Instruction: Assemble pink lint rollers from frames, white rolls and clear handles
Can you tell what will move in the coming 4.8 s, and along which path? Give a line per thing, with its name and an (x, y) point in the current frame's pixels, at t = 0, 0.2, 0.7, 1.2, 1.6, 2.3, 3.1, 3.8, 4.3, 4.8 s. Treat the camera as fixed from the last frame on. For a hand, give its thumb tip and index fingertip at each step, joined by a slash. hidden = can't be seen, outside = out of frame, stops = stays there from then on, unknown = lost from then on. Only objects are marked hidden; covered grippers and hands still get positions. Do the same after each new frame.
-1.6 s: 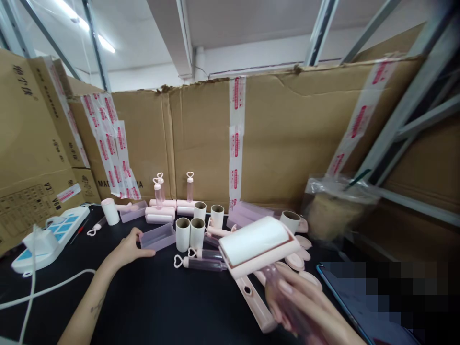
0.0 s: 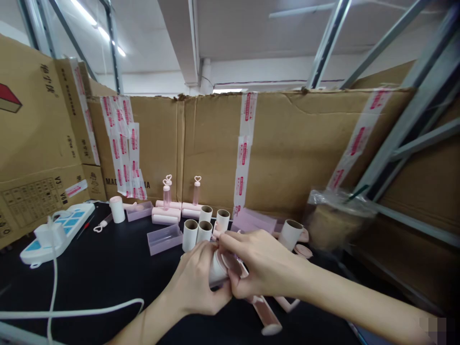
pink roller frame: (231, 264) (227, 267) (227, 270) (228, 273) (221, 258) (232, 311) (238, 306) stops
clear handle with heart loop: hidden hidden hidden hidden (219, 296) (217, 320) stops
white lint roll: (218, 268) (218, 272) (213, 274) (214, 282) (160, 251) (211, 265) (233, 285) (198, 242) (232, 261) (242, 276)
round pink end cap: hidden hidden hidden (220, 284) (144, 246) (223, 263) (272, 283) (312, 298) hidden hidden
left hand: (226, 279)/(226, 253) (227, 282)/(224, 259) (229, 284)/(215, 269) (224, 279)/(216, 267) (166, 258)/(162, 232) (220, 278)/(220, 249) (244, 291)/(253, 274) (208, 244)/(199, 223) (214, 246)/(212, 238) (233, 276)/(224, 258)
right hand: (240, 269)/(230, 260) (239, 276)/(228, 269) (225, 281)/(219, 276) (240, 271)/(231, 272) (233, 260)/(234, 252) (254, 330)/(252, 323) (263, 302)/(258, 263) (312, 300)/(309, 300) (278, 279)/(265, 261) (267, 292)/(262, 273)

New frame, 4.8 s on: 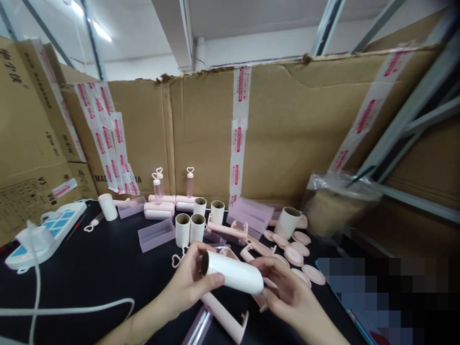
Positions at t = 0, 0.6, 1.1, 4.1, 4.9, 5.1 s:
pink roller frame: (223, 315) (223, 315) (223, 315) (225, 288) (228, 312) (228, 316)
clear handle with heart loop: (198, 327) (198, 327) (198, 327) hidden (205, 310) (205, 315)
white lint roll: (233, 273) (236, 276) (237, 278) (168, 238) stops
left hand: (221, 276)/(213, 255) (220, 271)/(214, 254) (223, 276)/(214, 256) (208, 308)/(211, 288) (227, 340)/(223, 314) outside/(227, 328)

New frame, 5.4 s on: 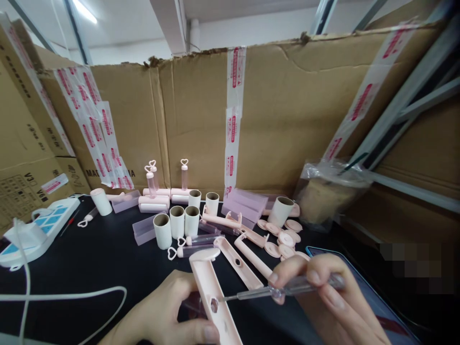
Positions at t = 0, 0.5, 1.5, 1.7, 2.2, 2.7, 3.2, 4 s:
pink roller frame: (216, 303) (213, 298) (211, 298) (211, 298) (212, 294) (212, 301) (209, 297) (227, 296)
clear handle with heart loop: (193, 304) (190, 298) (187, 299) (188, 299) (190, 296) (188, 302) (187, 297) (205, 303)
clear-handled screwdriver: (283, 289) (275, 283) (264, 278) (258, 277) (267, 280) (257, 277) (254, 275) hidden
left hand: (221, 338)/(216, 313) (218, 322)/(211, 308) (218, 331)/(210, 310) (218, 332)/(208, 311) (216, 315)/(207, 306) (219, 334)/(206, 315) (221, 328)/(214, 311) (233, 313)/(228, 301)
right hand: (324, 283)/(316, 285) (300, 276)/(303, 276) (286, 267)/(290, 270) (278, 261)/(283, 265) (287, 271)/(293, 275) (276, 262)/(282, 266) (272, 260)/(276, 264) (234, 328)/(241, 329)

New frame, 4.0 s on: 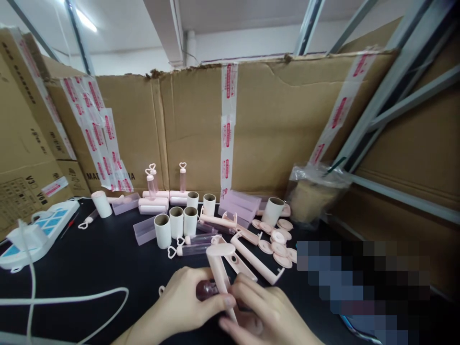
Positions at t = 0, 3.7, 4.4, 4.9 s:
pink roller frame: (224, 283) (236, 272) stops
clear handle with heart loop: (204, 289) (193, 257) stops
pink roller frame with clear handle: (153, 206) (169, 206) (222, 258) (202, 256)
translucent purple cover: hidden (175, 198) (253, 244) (285, 241)
white lint roll: hidden hidden (235, 243) (212, 242)
left hand: (229, 298)/(225, 290) (164, 213)/(156, 196) (201, 236)/(204, 232) (197, 252)/(198, 243)
right hand: (230, 312)/(236, 312) (293, 248)/(276, 236) (249, 237)/(232, 230) (295, 226)/(263, 224)

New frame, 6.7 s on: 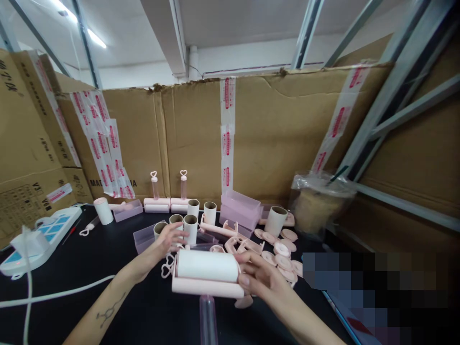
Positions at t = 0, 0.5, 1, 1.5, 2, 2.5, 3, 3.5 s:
pink roller frame with clear handle: (207, 287) (194, 331) (228, 325) (199, 344) (234, 336) (232, 321) (198, 307) (185, 301)
white lint roll: (208, 265) (210, 303) (217, 328) (220, 318) (221, 339) (219, 319) (178, 252) (184, 254)
round pink end cap: hidden hidden hidden hidden hidden hidden (180, 247) (191, 249)
left hand: (172, 235)/(186, 224) (225, 335)/(216, 303) outside/(219, 333) outside/(231, 326) outside outside/(226, 310) (196, 276)/(188, 244) (188, 260)/(187, 240)
right hand: (236, 273)/(233, 262) (232, 319)/(228, 294) outside/(235, 317) (246, 335)/(241, 314) outside/(241, 330) (239, 332)/(234, 303) (221, 301)/(228, 293) (218, 297)/(212, 288)

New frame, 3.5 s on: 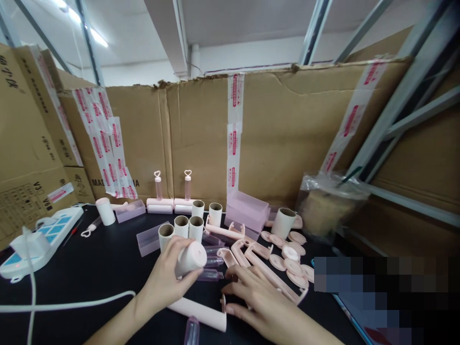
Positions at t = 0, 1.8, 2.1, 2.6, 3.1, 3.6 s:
pink roller frame with clear handle: (198, 313) (212, 313) stops
white lint roll: (191, 259) (197, 257) (227, 268) (232, 275) stops
left hand: (196, 266)/(195, 244) (187, 238)/(185, 227) (207, 257)/(202, 245) (213, 265)/(205, 252) (220, 277)/(209, 256) (221, 278)/(210, 259)

